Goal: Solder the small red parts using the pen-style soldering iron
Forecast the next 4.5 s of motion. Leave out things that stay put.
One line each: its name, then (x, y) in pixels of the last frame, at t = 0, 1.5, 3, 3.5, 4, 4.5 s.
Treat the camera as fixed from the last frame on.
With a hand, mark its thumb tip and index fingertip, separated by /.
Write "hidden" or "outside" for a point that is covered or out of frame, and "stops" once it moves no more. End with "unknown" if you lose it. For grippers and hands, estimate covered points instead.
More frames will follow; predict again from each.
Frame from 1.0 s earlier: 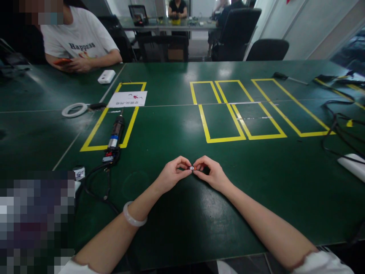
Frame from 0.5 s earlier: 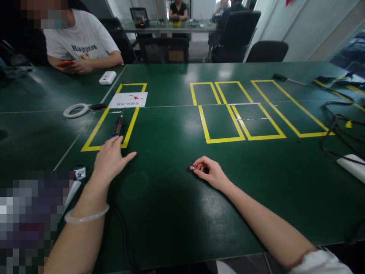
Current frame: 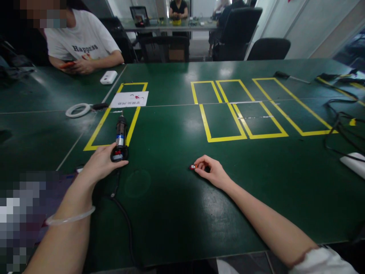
black pen-style corded tool with blue label: (120, 139) (192, 146) (120, 139) (122, 136) (122, 140) (122, 140)
small red part: (193, 167) (196, 163) (119, 158) (118, 149) (191, 167) (194, 168)
left hand: (128, 160)/(119, 145) (196, 174)/(191, 150) (122, 157)/(113, 148) (125, 151)/(120, 149) (192, 167)/(194, 159) (193, 170)/(193, 168)
right hand: (196, 171)/(195, 166) (201, 166)/(198, 160) (202, 166)/(197, 167) (202, 166)/(196, 167) (194, 176)/(192, 167) (195, 172)/(195, 168)

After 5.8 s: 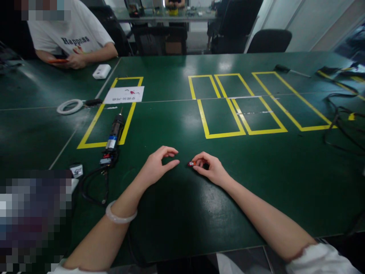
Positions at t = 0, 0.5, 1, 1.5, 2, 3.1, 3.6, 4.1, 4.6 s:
black pen-style corded tool with blue label: (113, 138) (114, 138) (138, 138) (179, 142) (185, 143) (160, 141) (112, 138) (109, 136) (107, 137)
small red part: (192, 164) (191, 163) (191, 164) (195, 159) (192, 161) (161, 159) (113, 155) (107, 152) (187, 162)
left hand: (177, 160)/(175, 153) (121, 161)/(115, 150) (146, 160)/(138, 146) (187, 166)/(178, 146) (192, 168)/(183, 147) (162, 161)/(156, 143) (116, 154)/(106, 142) (111, 154)/(104, 153) (186, 162)/(187, 156)
right hand: (194, 168)/(193, 163) (194, 168)/(193, 163) (193, 168)/(192, 163) (196, 163)/(195, 160) (196, 164)/(191, 160) (200, 163)/(193, 163) (199, 164)/(193, 164) (198, 164)/(193, 164) (194, 170)/(190, 161)

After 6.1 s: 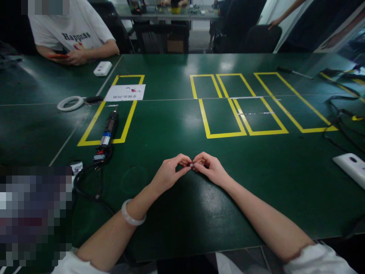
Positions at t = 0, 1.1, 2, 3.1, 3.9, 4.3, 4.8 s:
black pen-style corded tool with blue label: (107, 135) hidden (187, 142) (181, 140) (107, 134) stops
small red part: (192, 164) (193, 163) (196, 159) (182, 160) (106, 152) (108, 153) (157, 148)
right hand: (194, 165)/(194, 163) (194, 166)/(194, 162) (198, 162)/(197, 159) (203, 161)/(194, 159) (200, 163)/(194, 163) stops

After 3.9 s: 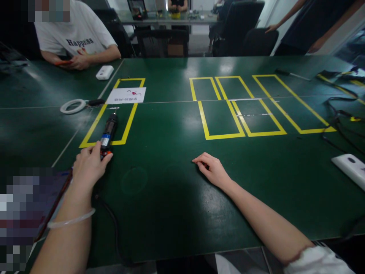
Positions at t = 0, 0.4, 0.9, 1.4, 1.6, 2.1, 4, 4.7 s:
black pen-style corded tool with blue label: (108, 135) (107, 136) (107, 137) (107, 137) (107, 137) (107, 137) (109, 136) (174, 142)
small red part: (107, 153) (109, 154) (157, 150) (189, 168) (192, 165) (190, 166) (189, 166) (192, 162)
left hand: (113, 153)/(101, 144) (113, 156)/(106, 152) (155, 151)/(157, 147) (188, 162)/(190, 165) (187, 163)/(189, 167) (190, 170)/(190, 166) (117, 156)/(109, 148) (181, 167)/(173, 147)
right hand: (199, 164)/(193, 164) (199, 164)/(193, 164) (198, 163)/(192, 163) (191, 172)/(190, 168) (192, 171)/(192, 166) (191, 169)/(192, 167) (193, 170)/(191, 165) (195, 165)/(194, 162)

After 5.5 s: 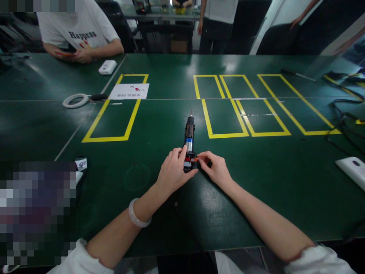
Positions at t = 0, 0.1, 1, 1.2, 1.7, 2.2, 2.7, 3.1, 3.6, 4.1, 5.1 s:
black pen-style corded tool with blue label: (189, 142) (189, 142) (167, 139) (142, 136) (108, 129) stops
small red part: (194, 160) (195, 160) (166, 158) (141, 154) (108, 146) (109, 145) (104, 140) (180, 155) (191, 166) stops
left hand: (195, 169)/(188, 146) (196, 167)/(188, 145) (170, 159)/(163, 141) (145, 154)/(137, 139) (114, 143)/(102, 136) (115, 145)/(104, 142) (112, 142)/(103, 142) (180, 153)/(183, 150) (189, 159)/(193, 162) (193, 166)/(192, 169) (193, 171)/(192, 166)
right hand: (200, 161)/(197, 159) (201, 162)/(198, 159) (203, 162)/(196, 162) (202, 162)/(196, 163) (201, 163)/(195, 163) (201, 163)/(195, 163) (200, 163)/(195, 163) (199, 164)/(195, 164) (194, 171)/(192, 166) (193, 170)/(193, 166) (194, 170)/(194, 162)

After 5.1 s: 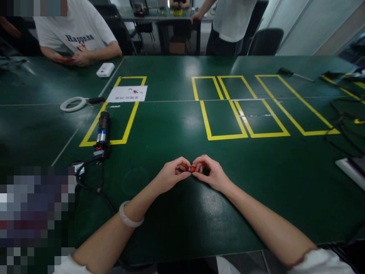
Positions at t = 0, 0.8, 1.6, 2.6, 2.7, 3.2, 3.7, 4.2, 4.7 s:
black pen-style corded tool with blue label: (103, 133) (103, 133) (101, 133) (164, 140) (175, 143) (188, 145) (187, 144) (178, 142) (129, 133)
small red part: (192, 169) (193, 168) (192, 168) (194, 163) (195, 161) (193, 163) (194, 162) (178, 160) (131, 151)
left hand: (192, 174)/(191, 169) (191, 171)/(192, 170) (112, 150)/(99, 145) (173, 163)/(164, 145) (182, 167)/(175, 147) (194, 173)/(187, 149) (195, 166)/(187, 146) (179, 161)/(175, 142) (136, 149)/(125, 137)
right hand: (193, 173)/(193, 166) (194, 171)/(195, 168) (195, 172)/(192, 166) (196, 167)/(195, 162) (198, 165)/(197, 161) (197, 166)/(195, 167) (201, 164)/(196, 161) stops

